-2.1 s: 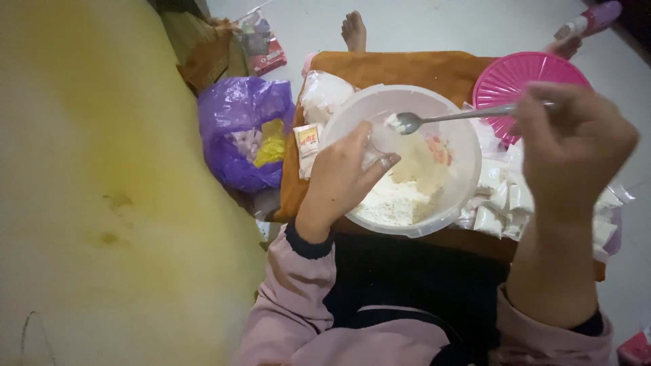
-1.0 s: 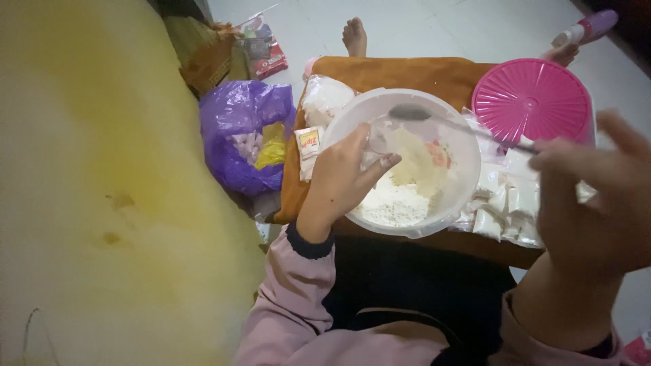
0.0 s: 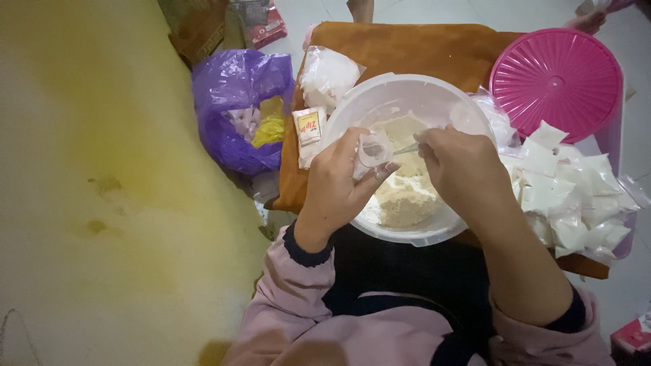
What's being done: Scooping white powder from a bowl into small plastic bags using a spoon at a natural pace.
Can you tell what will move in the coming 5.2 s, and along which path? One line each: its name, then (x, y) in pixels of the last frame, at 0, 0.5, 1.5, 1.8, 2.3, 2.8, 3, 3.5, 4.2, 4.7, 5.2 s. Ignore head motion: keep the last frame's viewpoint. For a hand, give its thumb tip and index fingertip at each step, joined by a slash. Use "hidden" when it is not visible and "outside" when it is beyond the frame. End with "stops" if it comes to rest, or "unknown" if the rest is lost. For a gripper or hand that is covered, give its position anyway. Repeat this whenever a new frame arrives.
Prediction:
long metal spoon: (408, 148) (413, 149) (490, 128) (457, 158) (422, 133) (409, 148) (411, 144) (422, 139) (503, 123) (461, 155) (455, 129)
small clear plastic bag: (372, 154) (375, 150) (390, 146) (389, 148) (381, 140) (381, 147) (381, 144) (380, 145) (390, 147) (388, 147) (374, 139)
left hand: (395, 164)/(375, 143) (398, 160)/(376, 140) (404, 165)/(378, 140) (404, 164)/(378, 136) (405, 158)/(376, 128) (402, 162)/(379, 134) (399, 161)/(377, 135) (400, 160)/(378, 136) (400, 166)/(377, 146) (401, 167)/(377, 137) (389, 152)/(376, 125)
right hand: (424, 144)/(422, 141) (425, 139)/(427, 131) (605, 107)/(621, 103) (525, 162)/(539, 185) (439, 131)/(439, 131) (421, 152)/(415, 143) (422, 144)/(422, 137) (436, 133)/(437, 126) (627, 119)/(634, 107) (531, 154)/(546, 172) (510, 122)/(508, 122)

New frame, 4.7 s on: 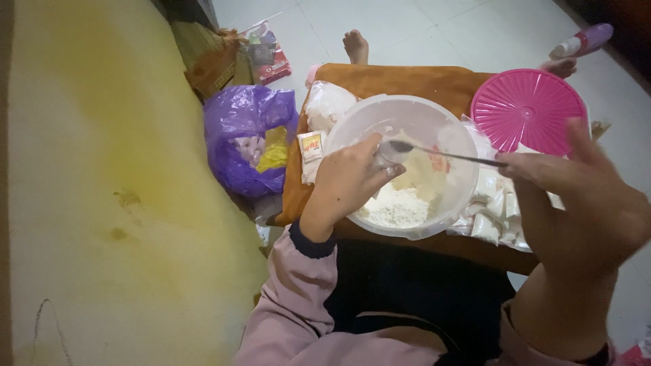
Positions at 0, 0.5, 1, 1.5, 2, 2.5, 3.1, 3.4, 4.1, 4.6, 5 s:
long metal spoon: (451, 156) (445, 135) (406, 147) (405, 157) (404, 161) (403, 153) (477, 129) (495, 134) (462, 146) (470, 144) (412, 143)
small clear plastic bag: (388, 154) (376, 144) (370, 145) (372, 151) (370, 153) (370, 154) (380, 148) (382, 152) (387, 157) (379, 152) (363, 140)
left hand: (400, 170)/(379, 145) (389, 155)/(378, 133) (389, 154)/(375, 136) (396, 161)/(378, 141) (396, 166)/(373, 144) (393, 164)/(371, 146) (395, 165)/(373, 137) (397, 170)/(376, 133) (397, 174)/(377, 145) (394, 165)/(379, 140) (379, 146)/(371, 133)
right hand: (508, 153)/(521, 167) (490, 128)/(489, 128) (423, 143)/(418, 140) (419, 160)/(414, 150) (416, 170)/(410, 156) (421, 148)/(418, 143) (535, 121)/(541, 113) (549, 122)/(555, 118) (530, 134)/(537, 130) (545, 150)/(554, 172) (437, 146)/(429, 140)

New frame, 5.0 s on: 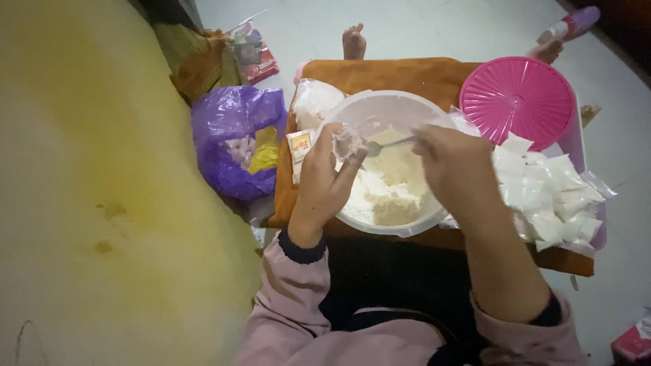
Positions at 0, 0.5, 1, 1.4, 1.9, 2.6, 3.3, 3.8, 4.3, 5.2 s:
long metal spoon: (397, 142) (386, 152) (385, 157) (393, 148) (460, 121) (414, 158) (387, 140) (391, 143) (389, 151) (390, 151)
small clear plastic bag: (346, 143) (346, 149) (345, 150) (346, 149) (361, 150) (365, 154) (352, 145) stops
left hand: (361, 149)/(354, 136) (372, 158)/(353, 143) (372, 159)/(353, 143) (373, 155)/(353, 141) (378, 162)/(355, 139) (381, 167)/(359, 140) (368, 149)/(351, 131) (372, 151)/(354, 136) (377, 155)/(357, 136) (379, 157)/(357, 137)
right hand: (422, 144)/(414, 139) (401, 156)/(392, 152) (399, 155)/(390, 152) (410, 143)/(407, 132) (532, 106)/(533, 101) (465, 155)/(475, 161) (405, 132)/(400, 130) (407, 133)/(407, 131) (406, 147)/(399, 145) (401, 142)/(400, 137)

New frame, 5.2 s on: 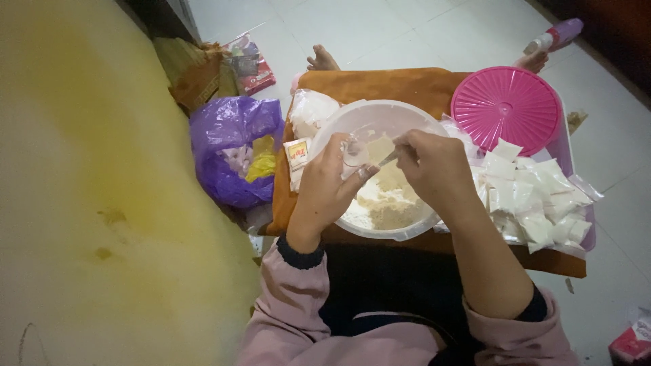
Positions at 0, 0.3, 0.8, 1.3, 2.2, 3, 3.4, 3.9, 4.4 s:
long metal spoon: (388, 159) (410, 142) (457, 136) (459, 135) (405, 172) (382, 146) (384, 153) (384, 154) (386, 166)
small clear plastic bag: (354, 156) (356, 158) (365, 162) (367, 164) (356, 164) (343, 149) (348, 157) (347, 156) (356, 160)
left hand: (376, 165)/(355, 145) (377, 167)/(355, 144) (376, 178)/(362, 140) (379, 180)/(360, 144) (374, 182)/(353, 133) (359, 158)/(344, 132) (370, 167)/(346, 136) (364, 163)/(354, 134) (373, 176)/(355, 134)
right hand: (398, 150)/(397, 145) (449, 127)/(446, 119) (517, 120)/(521, 115) (533, 116)/(534, 111) (450, 174)/(463, 179) (397, 145)/(397, 147) (402, 151)/(398, 149) (402, 151)/(399, 146) (398, 163)/(394, 154)

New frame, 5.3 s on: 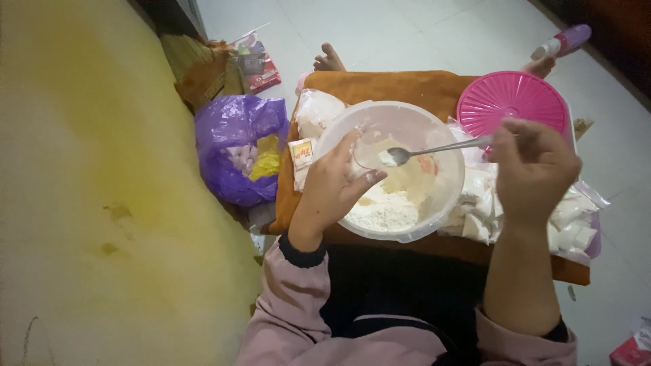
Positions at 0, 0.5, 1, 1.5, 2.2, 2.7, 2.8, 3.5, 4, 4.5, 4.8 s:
long metal spoon: (446, 147) (474, 142) (457, 141) (408, 161) (427, 137) (389, 148) (390, 147) (385, 162) (392, 158) (434, 139) (466, 128)
small clear plastic bag: (367, 157) (371, 161) (373, 159) (366, 156) (351, 148) (351, 148) (353, 150) (353, 151) (357, 154) (362, 152) (371, 155)
left hand: (379, 173)/(361, 132) (385, 180)/(362, 133) (384, 180)/(358, 130) (381, 172)/(347, 122) (360, 156)/(354, 133) (376, 164)/(347, 127) (379, 166)/(352, 133) (365, 159)/(361, 144) (375, 166)/(357, 151) (380, 168)/(356, 145) (382, 172)/(357, 154)
right hand: (504, 130)/(506, 123) (548, 126)/(551, 124) (538, 116)/(548, 111) (456, 146)/(469, 149) (464, 126)/(460, 124) (408, 146)/(407, 142) (406, 146)/(405, 142) (406, 157)/(403, 154) (405, 150)/(404, 145) (494, 118)/(490, 110) (554, 108)/(562, 103)

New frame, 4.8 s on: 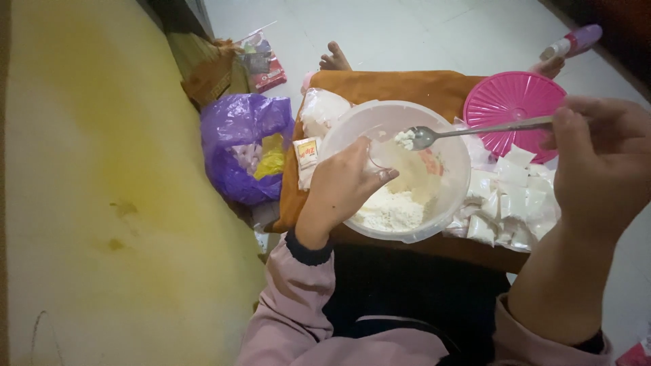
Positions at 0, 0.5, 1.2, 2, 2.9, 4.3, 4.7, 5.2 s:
long metal spoon: (478, 129) (434, 161) (397, 150) (400, 158) (416, 145) (448, 159) (411, 144) (397, 156)
small clear plastic bag: (380, 156) (377, 155) (369, 153) (368, 154) (372, 152) (368, 153) (365, 148) (368, 152)
left hand: (392, 172)/(366, 154) (390, 171)/(367, 155) (387, 164)/(368, 149) (387, 162)/(367, 150) (390, 167)/(367, 144) (389, 164)/(368, 146) (374, 156)/(365, 141) (384, 163)/(366, 151)
right hand: (569, 110)/(578, 105) (490, 151)/(505, 170) (415, 145)/(413, 145) (416, 157)/(413, 153) (455, 131)/(450, 129) (529, 174)/(527, 198) (439, 142)/(435, 134) (410, 154)/(407, 150)

